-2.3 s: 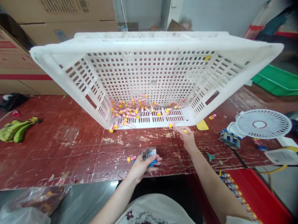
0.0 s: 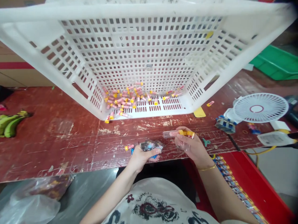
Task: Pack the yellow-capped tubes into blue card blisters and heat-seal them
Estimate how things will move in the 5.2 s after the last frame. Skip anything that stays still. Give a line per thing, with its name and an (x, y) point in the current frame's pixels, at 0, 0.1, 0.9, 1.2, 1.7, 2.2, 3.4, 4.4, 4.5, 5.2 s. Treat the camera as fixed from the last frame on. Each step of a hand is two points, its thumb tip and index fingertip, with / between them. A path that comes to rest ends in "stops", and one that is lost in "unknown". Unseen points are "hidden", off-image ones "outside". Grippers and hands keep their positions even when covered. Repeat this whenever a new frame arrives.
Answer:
stack of blue printed sleeves: (150, 147) (150, 147) (152, 148) (152, 148) (154, 149) (159, 147) (169, 153) (192, 171) (195, 170) (181, 156)
yellow-capped tube: (173, 134) (173, 133) (169, 139) (168, 142) (167, 142) (166, 151) (180, 152) outside hidden hidden
yellow-capped tube: (186, 134) (187, 133) (183, 136) (182, 141) (181, 137) (179, 146) (194, 150) outside (254, 191) (216, 157)
yellow-capped tube: (191, 135) (193, 134) (190, 139) (187, 147) (186, 140) (183, 148) (200, 153) outside (270, 201) (245, 175)
left hand: (161, 150)/(159, 147) (161, 149)/(159, 147) (165, 152)/(161, 151) (165, 154)/(159, 153) (165, 152)/(163, 152) (168, 143)/(171, 146) (177, 153)/(177, 155) (201, 176)/(198, 173) (205, 173)/(203, 174) (196, 165)/(188, 158)
right hand: (178, 135)/(179, 130) (178, 136)/(178, 130) (175, 139)/(177, 134) (174, 143)/(174, 139) (172, 140)/(173, 137) (171, 148)/(172, 147) (190, 150)/(190, 150) (268, 220)/(265, 221) (257, 190)/(246, 185) (223, 159)/(226, 153)

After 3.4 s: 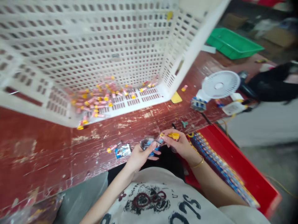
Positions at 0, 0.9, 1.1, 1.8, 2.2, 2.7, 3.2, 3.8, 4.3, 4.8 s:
stack of blue printed sleeves: (149, 145) (172, 155) (175, 153) (161, 144) (161, 145) (165, 145) (166, 145) (171, 147) (169, 155) (175, 153)
yellow-capped tube: (159, 141) (241, 185) hidden hidden hidden hidden hidden hidden hidden hidden
yellow-capped tube: (171, 136) (248, 180) (220, 155) (188, 137) (183, 141) (173, 149) (175, 150) (181, 150) (227, 192) hidden
yellow-capped tube: (176, 137) (255, 184) (231, 159) (210, 146) (204, 143) (190, 147) (193, 148) (201, 148) (240, 191) (226, 161)
left hand: (156, 142)/(157, 144) (180, 157)/(178, 155) (182, 153)/(182, 154) (174, 148)/(167, 144) (175, 148)/(170, 144) (178, 144)/(176, 144) (179, 143)/(178, 144) (179, 144)/(181, 147) (177, 157)/(177, 154) (183, 155)/(180, 153)
right hand: (167, 137)/(167, 136) (233, 172)/(232, 173) (222, 154)/(215, 152) (193, 137)/(195, 131) (188, 137)/(190, 133) (179, 145)/(180, 144) (180, 147)/(180, 145) (192, 145)/(191, 144) (226, 187)/(230, 189) (227, 154)/(227, 165)

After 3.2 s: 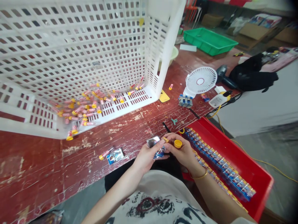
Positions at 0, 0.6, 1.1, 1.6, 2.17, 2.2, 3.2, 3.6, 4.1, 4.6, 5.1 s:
stack of blue printed sleeves: (154, 144) (159, 146) (160, 154) (164, 151) (158, 149) (158, 148) (155, 144) (156, 143) (157, 142) (163, 147) (163, 145)
yellow-capped tube: (162, 148) (169, 147) (222, 184) hidden hidden hidden hidden hidden hidden hidden hidden
yellow-capped tube: (178, 144) (187, 143) (234, 181) (215, 153) (173, 130) (173, 131) (164, 147) (170, 145) (171, 145) (178, 147) (178, 146)
left hand: (164, 141)/(165, 142) (166, 142)/(169, 145) (167, 155)/(168, 153) (171, 152)/(170, 151) (170, 153)/(166, 149) (170, 153)/(166, 149) (167, 141)/(167, 139) (169, 143)/(168, 142) (171, 146)/(169, 142) (177, 151)/(175, 149) (179, 151)/(176, 148)
right hand: (166, 145)/(166, 142) (178, 141)/(178, 141) (221, 178)/(225, 180) (214, 146)/(216, 156) (174, 138)/(178, 133) (174, 138)/(177, 133) (167, 143)/(167, 139) (160, 156)/(169, 138) (163, 155)/(172, 141) (168, 158)/(180, 143) (167, 158)/(179, 143)

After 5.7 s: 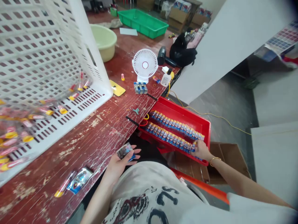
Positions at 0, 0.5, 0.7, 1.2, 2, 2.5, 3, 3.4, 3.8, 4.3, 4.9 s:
stack of blue printed sleeves: (126, 152) (116, 154) (91, 162) (48, 185) (61, 174) (73, 164) (74, 167) (79, 164) (76, 167) (75, 170) (78, 171)
yellow-capped tube: hidden hidden hidden (62, 114) (53, 158) (78, 150) (78, 150) (87, 162) (86, 148) (58, 153) (78, 156)
left hand: (134, 151)/(134, 147) (120, 152)/(123, 148) (97, 159)/(103, 156) (47, 176)/(63, 169) (73, 164)/(78, 161) (79, 154)/(92, 149) (77, 157)/(90, 156) (75, 152)/(89, 154) (83, 160)/(91, 155) (90, 166)/(89, 164) (94, 165)/(91, 167)
right hand: (190, 151)/(194, 144) (180, 146)/(186, 135) (145, 136)/(146, 129) (53, 117)/(56, 115) (47, 153)/(57, 148) (77, 140)/(85, 138) (78, 138)/(87, 136) (77, 155)/(87, 150) (77, 144)/(86, 141) (66, 150)/(63, 148) (70, 144)/(78, 143)

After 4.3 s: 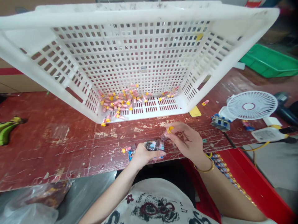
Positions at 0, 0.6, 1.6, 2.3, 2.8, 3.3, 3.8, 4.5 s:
stack of blue printed sleeves: (153, 147) (153, 149) (158, 144) (167, 149) (175, 156) (166, 153) (148, 139) (149, 141)
yellow-capped tube: (166, 134) (165, 142) (170, 145) (209, 159) outside hidden hidden hidden
yellow-capped tube: hidden hidden hidden hidden hidden hidden (162, 96) (160, 129)
left hand: (165, 154)/(160, 150) (166, 156)/(160, 153) (170, 145)/(169, 146) (176, 148)/(176, 147) (187, 161)/(182, 156) (173, 152)/(174, 150) (153, 137)/(155, 139) (162, 144)/(157, 143)
right hand: (170, 135)/(172, 134) (168, 132)/(168, 133) (162, 155)/(171, 139) (203, 166)/(216, 154) outside (238, 201)/(252, 191) (160, 99)/(156, 96) (164, 129)/(166, 125)

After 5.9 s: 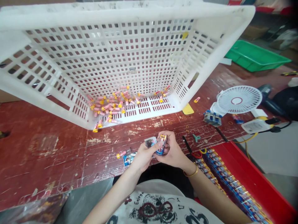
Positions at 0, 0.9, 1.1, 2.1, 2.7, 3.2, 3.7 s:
stack of blue printed sleeves: (150, 143) (169, 161) (168, 161) (141, 146) (146, 150) (148, 147) (152, 150)
yellow-capped tube: (162, 144) outside outside hidden hidden hidden hidden
yellow-capped tube: hidden hidden hidden (163, 99) (159, 137) (156, 148) (162, 148)
left hand: (163, 143)/(165, 142) (182, 166)/(176, 159) (180, 165)/(175, 160) (147, 142)/(149, 143) (159, 150)/(156, 150) (159, 144)/(162, 144) (162, 150)/(163, 150)
right hand: (156, 155)/(161, 137) outside outside (161, 100)/(161, 98) (163, 137)/(166, 132) (156, 161)/(157, 140) (155, 159)/(162, 141)

